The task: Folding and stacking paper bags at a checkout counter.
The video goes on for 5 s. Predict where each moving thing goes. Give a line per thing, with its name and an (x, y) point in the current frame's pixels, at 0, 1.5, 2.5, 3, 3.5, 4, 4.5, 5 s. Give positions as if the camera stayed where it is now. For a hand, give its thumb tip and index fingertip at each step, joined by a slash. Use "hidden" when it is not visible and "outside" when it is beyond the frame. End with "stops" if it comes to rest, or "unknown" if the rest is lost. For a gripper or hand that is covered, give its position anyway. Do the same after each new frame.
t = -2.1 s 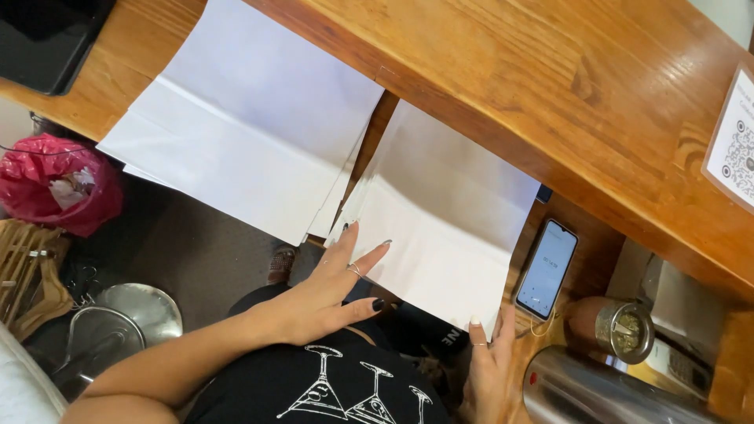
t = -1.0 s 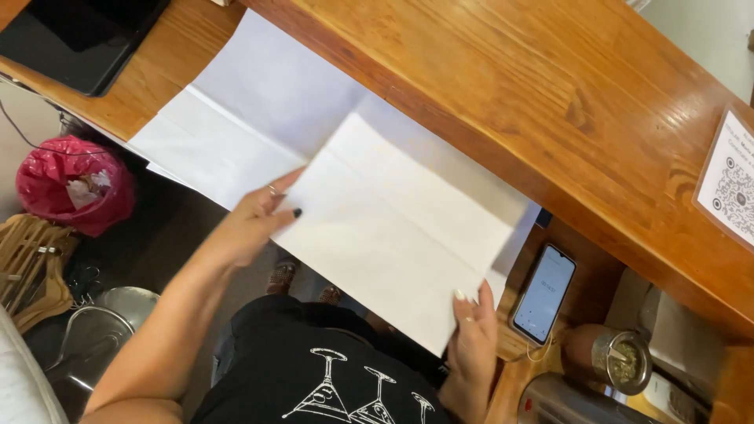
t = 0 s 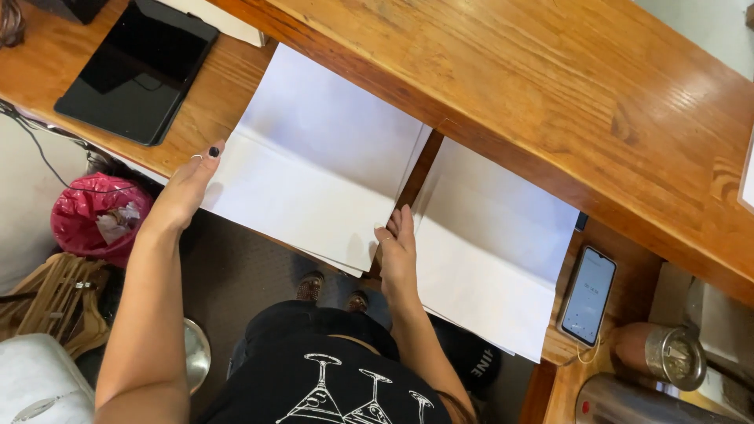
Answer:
white paper bag: (489, 245) (476, 242) (309, 163) (314, 163) (314, 163) (314, 163) (314, 163) hidden
white paper bag: hidden hidden (483, 248) (483, 248) (483, 248) (485, 246) (469, 245) (313, 164)
left hand: (216, 146)/(224, 145) (408, 267)/(407, 227) (203, 196)/(189, 157) (199, 194)/(187, 165) (429, 326)/(425, 266) (412, 265)/(400, 219) (391, 258)/(379, 220) (220, 184)/(216, 145)
right hand: (383, 230)/(407, 209) (536, 333)/(528, 321) (374, 267)/(389, 231) (392, 305)/(389, 263) (527, 330)/(565, 328) (545, 334)/(566, 327) (516, 329)/(539, 298) (382, 261)/(394, 227)

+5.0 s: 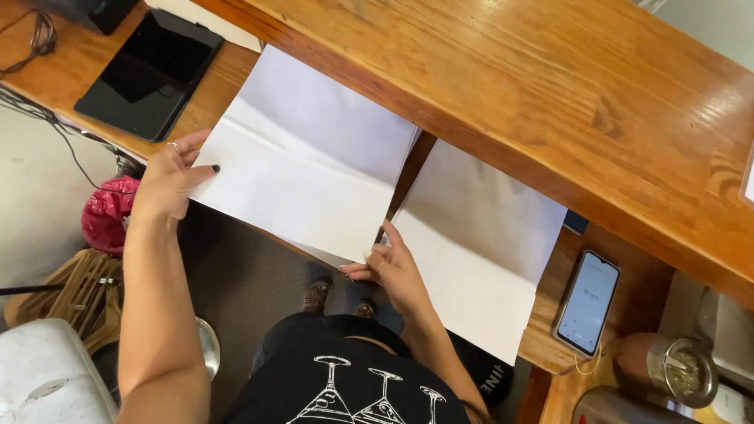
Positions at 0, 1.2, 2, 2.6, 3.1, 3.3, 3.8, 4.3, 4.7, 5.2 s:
white paper bag: (477, 247) (477, 247) (476, 237) (472, 235) (443, 226) (351, 183) (303, 150) stops
white paper bag: hidden hidden hidden hidden hidden (472, 237) (472, 237) (472, 237) (472, 237) (497, 239)
left hand: (215, 172)/(214, 136) (403, 309)/(404, 257) (420, 306)/(437, 258) (412, 239)/(390, 187) (375, 226)/(373, 201) (283, 187)/(257, 154) (239, 173)/(214, 148) (235, 172)/(203, 140) (413, 338)/(421, 278) (426, 270)/(422, 226)
right hand: (370, 252)/(385, 220) (517, 345)/(549, 345) (530, 338)/(552, 331) (521, 337)/(532, 315) (495, 303)/(515, 279) (432, 256)/(451, 230) (366, 249)/(385, 208) (415, 275)/(413, 252) (513, 330)/(539, 319) (546, 333)/(550, 323)

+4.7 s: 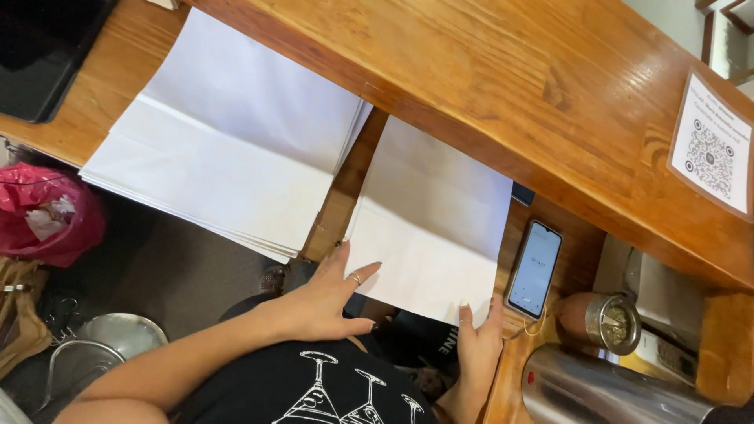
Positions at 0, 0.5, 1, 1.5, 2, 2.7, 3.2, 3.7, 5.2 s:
white paper bag: (430, 221) (451, 226) (441, 227) (394, 256) (249, 149) (230, 145) (230, 145) (230, 145) hidden
white paper bag: hidden hidden hidden (426, 227) (426, 227) (426, 227) (426, 227) (417, 217) (254, 153)
left hand: (371, 327)/(376, 263) (380, 257)/(375, 210) (387, 265)/(384, 228) (315, 236)/(326, 174) (121, 160)/(115, 120) (129, 139)/(90, 98) (354, 319)/(354, 264) (347, 238)/(336, 200) (190, 54)/(201, 51)
right hand: (468, 306)/(491, 292) (498, 305)/(502, 295) (495, 318)/(508, 313) (459, 295)/(467, 274) (330, 193)/(345, 175) (353, 252)/(354, 221) (483, 310)/(500, 298) (470, 292)/(469, 277) (362, 186)/(374, 171)

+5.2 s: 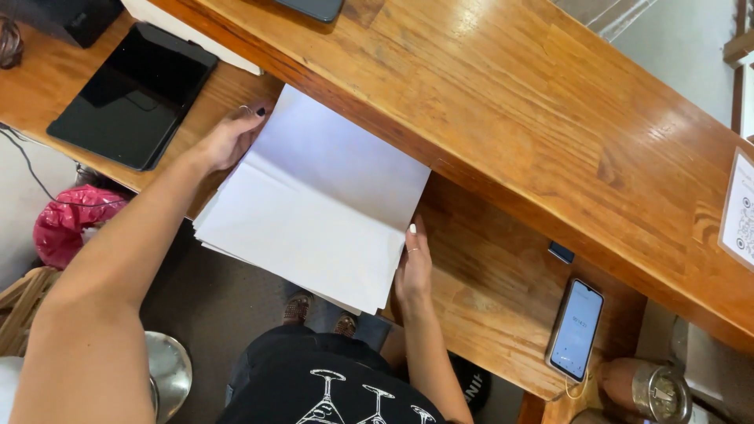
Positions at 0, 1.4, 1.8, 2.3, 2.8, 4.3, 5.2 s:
white paper bag: (316, 198) (478, 277) (481, 278) (482, 278) (486, 281) (302, 183) (308, 185)
stack of white paper bags: (316, 200) (477, 279) (481, 281) (481, 280) hidden hidden hidden
left hand: (265, 108)/(271, 104) (403, 294)/(401, 255) (403, 303)/(399, 261) (412, 346)/(391, 284) (419, 328)/(413, 276) (218, 208)/(202, 182) (411, 345)/(400, 277)
right hand: (410, 232)/(419, 217) (527, 375)/(537, 363) (519, 368)/(533, 355) (552, 382)/(540, 365) (560, 396)/(559, 385) (533, 362)/(533, 352) (520, 374)/(562, 367)

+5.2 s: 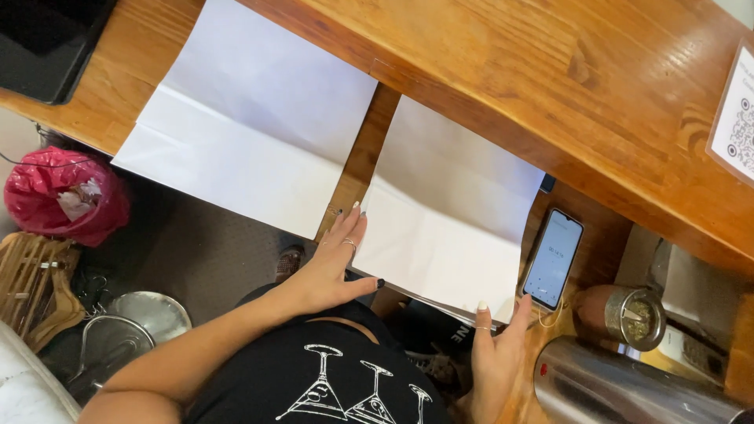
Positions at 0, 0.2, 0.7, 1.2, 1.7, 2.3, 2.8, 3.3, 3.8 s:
white paper bag: hidden hidden hidden (437, 210) (437, 210) (437, 210) (437, 205) (421, 209) (262, 121)
white paper bag: (448, 210) (452, 213) (425, 203) (253, 119) (228, 119) (228, 119) (228, 119) (228, 119) hidden
left hand: (375, 282)/(362, 215) (373, 257)/(369, 207) (338, 220)/(338, 160) (164, 135)/(156, 86) (301, 218)/(274, 163) (373, 272)/(383, 212) (385, 273)/(371, 209) (343, 225)/(333, 185) (159, 137)/(141, 115)
right hand: (486, 305)/(532, 297) (518, 307)/(552, 311) (474, 301)/(508, 278) (333, 234)/(347, 191) (480, 291)/(513, 278) (510, 306)/(523, 287) (512, 304)/(532, 292) (466, 301)/(490, 276) (353, 233)/(355, 202)

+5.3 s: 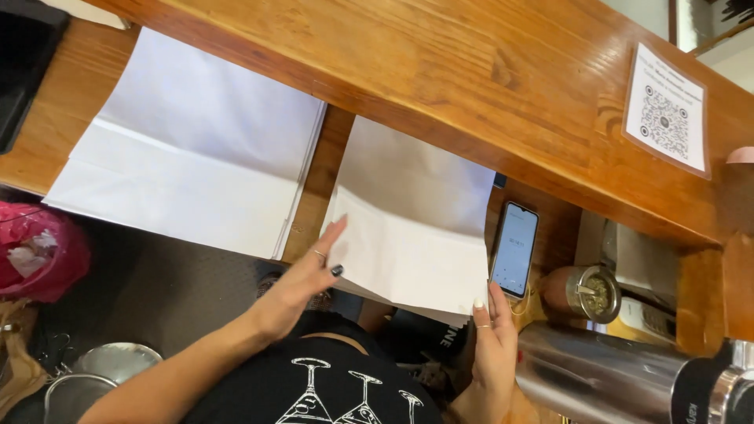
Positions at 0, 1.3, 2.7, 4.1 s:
white paper bag: hidden (412, 225) (414, 221) (377, 225)
white paper bag: (410, 218) (194, 147) (188, 143) (188, 143)
left hand: (339, 274)/(344, 218) (106, 151)/(91, 115) (333, 286)/(350, 263) (282, 263)/(284, 210)
right hand: (479, 306)/(494, 284) (290, 231)/(298, 208) (463, 307)/(482, 293) (441, 295)/(463, 268)

